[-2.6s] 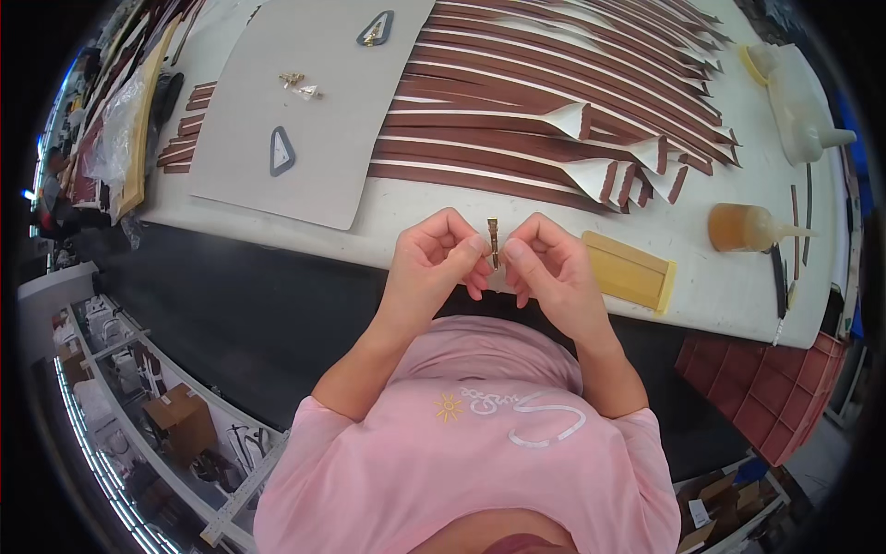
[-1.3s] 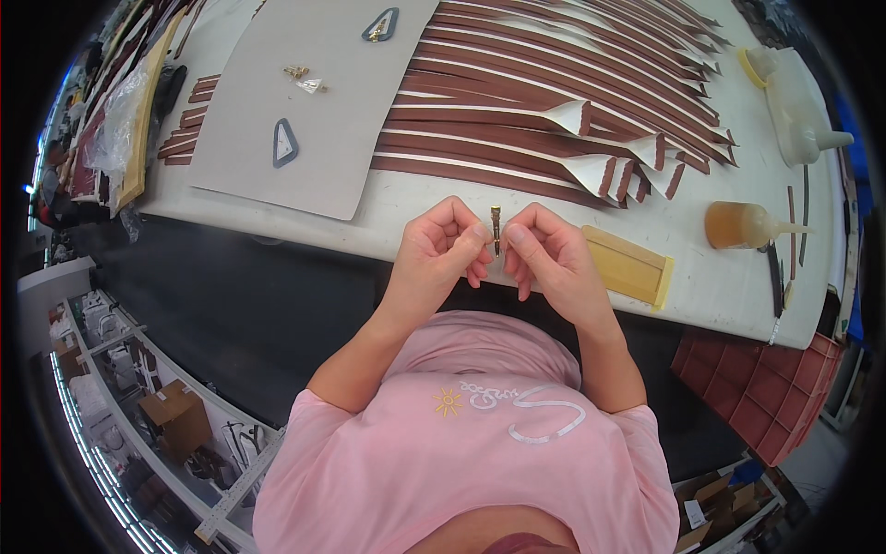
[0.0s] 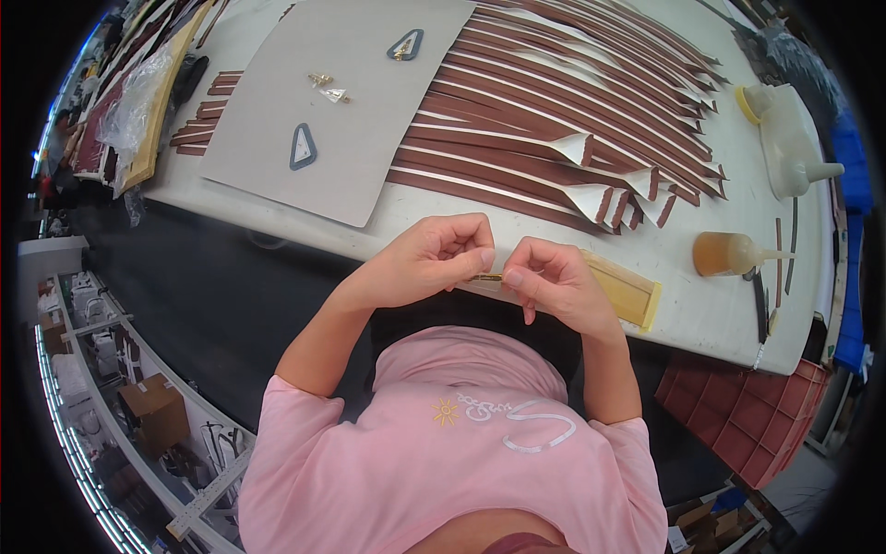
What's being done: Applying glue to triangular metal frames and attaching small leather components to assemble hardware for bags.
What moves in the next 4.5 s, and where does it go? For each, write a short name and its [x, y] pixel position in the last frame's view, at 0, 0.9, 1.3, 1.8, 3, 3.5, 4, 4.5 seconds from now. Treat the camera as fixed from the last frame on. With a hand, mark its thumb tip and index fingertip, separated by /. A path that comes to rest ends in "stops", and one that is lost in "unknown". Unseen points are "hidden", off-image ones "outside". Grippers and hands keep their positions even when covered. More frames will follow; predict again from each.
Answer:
gold metal clasp piece: [489, 277] [504, 227] [498, 222] [489, 218] [477, 233] [479, 229] [473, 229] [467, 225]
left hand: [492, 260]/[479, 269] [447, 224]/[447, 247] [446, 224]/[442, 249] [448, 223]/[448, 253] [459, 214]/[464, 235] [454, 206]/[463, 229] [460, 218]/[464, 236] [476, 228]/[469, 232]
right hand: [509, 267]/[510, 284] [529, 234]/[520, 246] [525, 225]/[515, 243] [515, 224]/[506, 241] [496, 235]/[490, 248] [500, 225]/[490, 243] stops

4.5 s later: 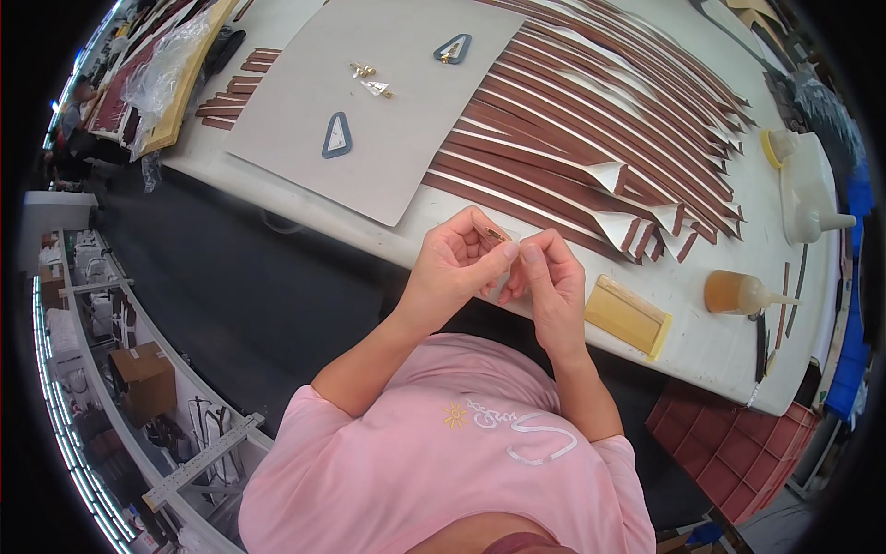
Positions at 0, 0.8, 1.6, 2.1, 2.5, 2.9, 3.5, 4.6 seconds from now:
gold metal clasp piece: [500, 238] [499, 243] [499, 243] [492, 242] [492, 242] [509, 249] [506, 246] [516, 268]
left hand: [510, 242]/[501, 245] [471, 219]/[499, 245] [469, 217]/[475, 240] [514, 247]/[507, 250] [512, 244]/[507, 248] [494, 232]/[505, 249] [438, 203]/[449, 228] [485, 247]/[488, 273]
right hand: [530, 244]/[518, 260] [528, 244]/[521, 258] [526, 249]/[516, 260] [529, 253]/[523, 263] [528, 251]/[524, 264] [528, 251]/[522, 259] [533, 249]/[524, 262] [543, 264]/[536, 279]

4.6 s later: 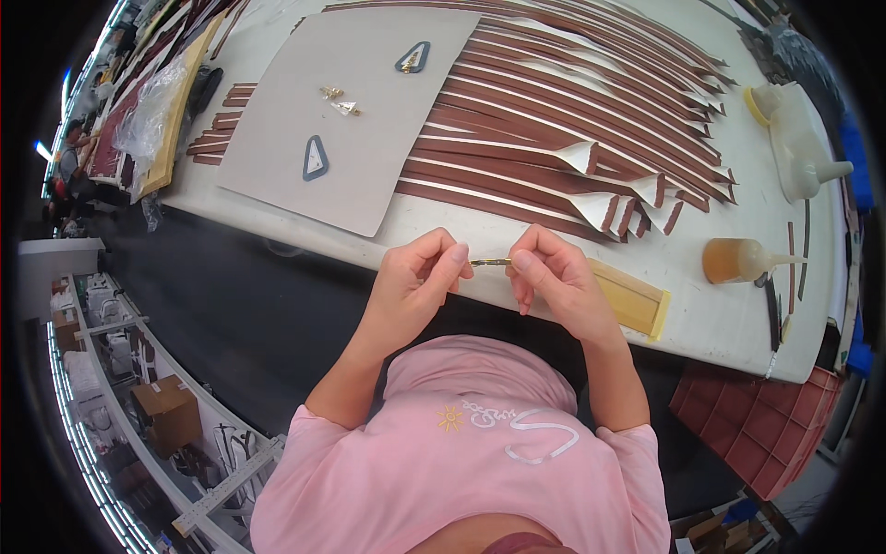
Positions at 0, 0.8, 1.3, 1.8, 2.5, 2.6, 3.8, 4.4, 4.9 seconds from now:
gold metal clasp piece: [491, 262] [493, 250] [490, 245] [486, 247] [482, 246] [482, 246] [498, 243] [496, 247] [487, 245]
left hand: [457, 245]/[466, 271] [475, 260]/[476, 270] [468, 255]/[469, 265] [457, 250]/[459, 265] [494, 239]/[493, 248] [493, 238]/[492, 247] [399, 217]/[408, 246] [484, 239]/[481, 255] [456, 227]/[484, 251]
right hand: [517, 255]/[514, 271] [494, 241]/[508, 265] [484, 236]/[504, 260] [518, 220]/[503, 273] [519, 232]/[504, 274] [518, 232]/[503, 273] [531, 220]/[524, 275] [514, 232]/[506, 271] [517, 229]/[511, 272]

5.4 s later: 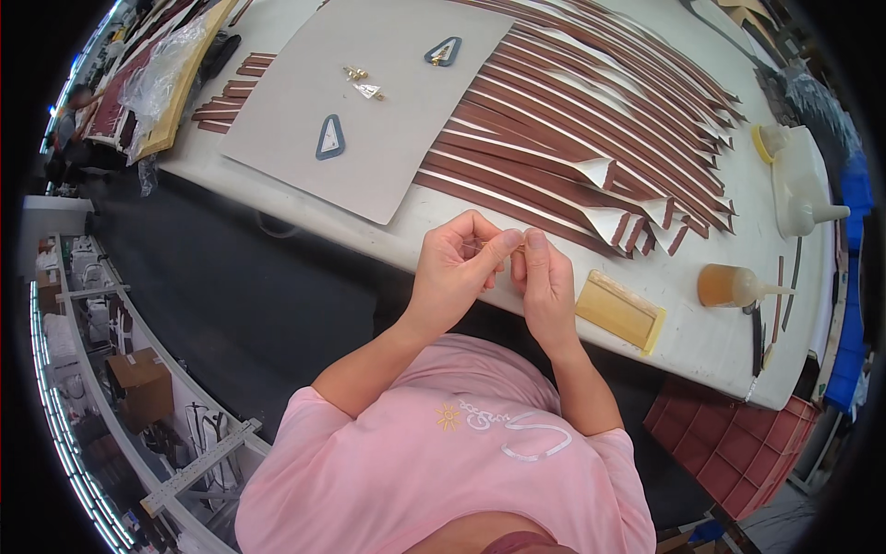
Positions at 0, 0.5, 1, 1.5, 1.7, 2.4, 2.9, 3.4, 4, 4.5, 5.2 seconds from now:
left hand: [517, 237]/[504, 251] [487, 220]/[511, 242] [496, 232]/[500, 255] [491, 233]/[499, 251] [482, 231]/[496, 252] [434, 212]/[436, 240] [466, 231]/[462, 234] [498, 237]/[497, 250] [456, 213]/[501, 237] [421, 215]/[426, 228] [483, 227]/[482, 243]

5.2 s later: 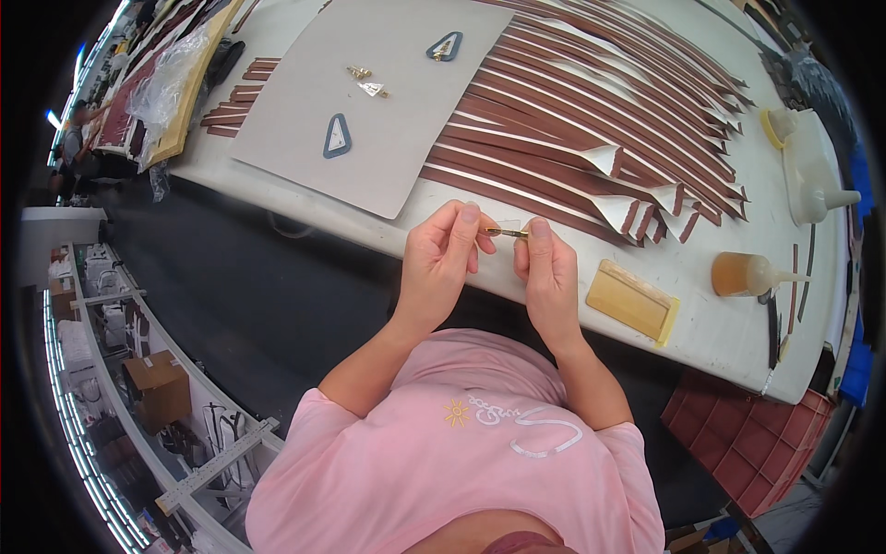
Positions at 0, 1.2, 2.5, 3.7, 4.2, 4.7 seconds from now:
gold metal clasp piece: [508, 233] [499, 237] [506, 231] [485, 234] [481, 233] [477, 227]
left hand: [488, 218]/[488, 234] [472, 209]/[503, 234] [485, 249]/[486, 265] [480, 205]/[475, 221] [473, 203]/[475, 222] [466, 192]/[472, 209]
right hand: [538, 224]/[522, 266] [530, 221]/[520, 264] [523, 229]/[513, 251] [500, 239]/[482, 277] [484, 247]/[482, 281] [503, 253]/[477, 270]

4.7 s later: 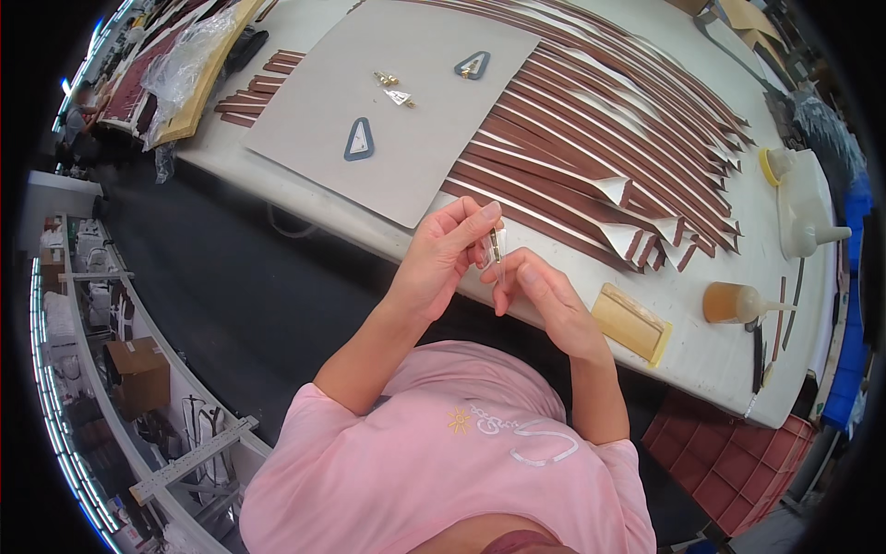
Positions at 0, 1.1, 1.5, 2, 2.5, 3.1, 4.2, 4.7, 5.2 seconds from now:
gold metal clasp piece: [496, 244] [509, 242] [507, 255] [515, 262] [516, 246] [564, 268] stops
blue-grey triangular leather frame: [359, 140] [359, 140] [359, 140] [359, 140] [359, 140] [358, 140] [549, 261] stops
left hand: [488, 210]/[492, 226] [501, 223]/[496, 245] [500, 221]/[497, 244] [514, 238]/[503, 251] [363, 139]/[370, 159] [347, 149]/[359, 129] [545, 267]/[554, 258] [541, 262]/[553, 256] [545, 258]/[558, 255]
right hand: [519, 270]/[491, 285] [509, 251]/[513, 268] [511, 273]/[514, 271] [524, 258]/[522, 261] [528, 243]/[526, 251] [576, 268]/[571, 275] [575, 271]/[575, 271] stops

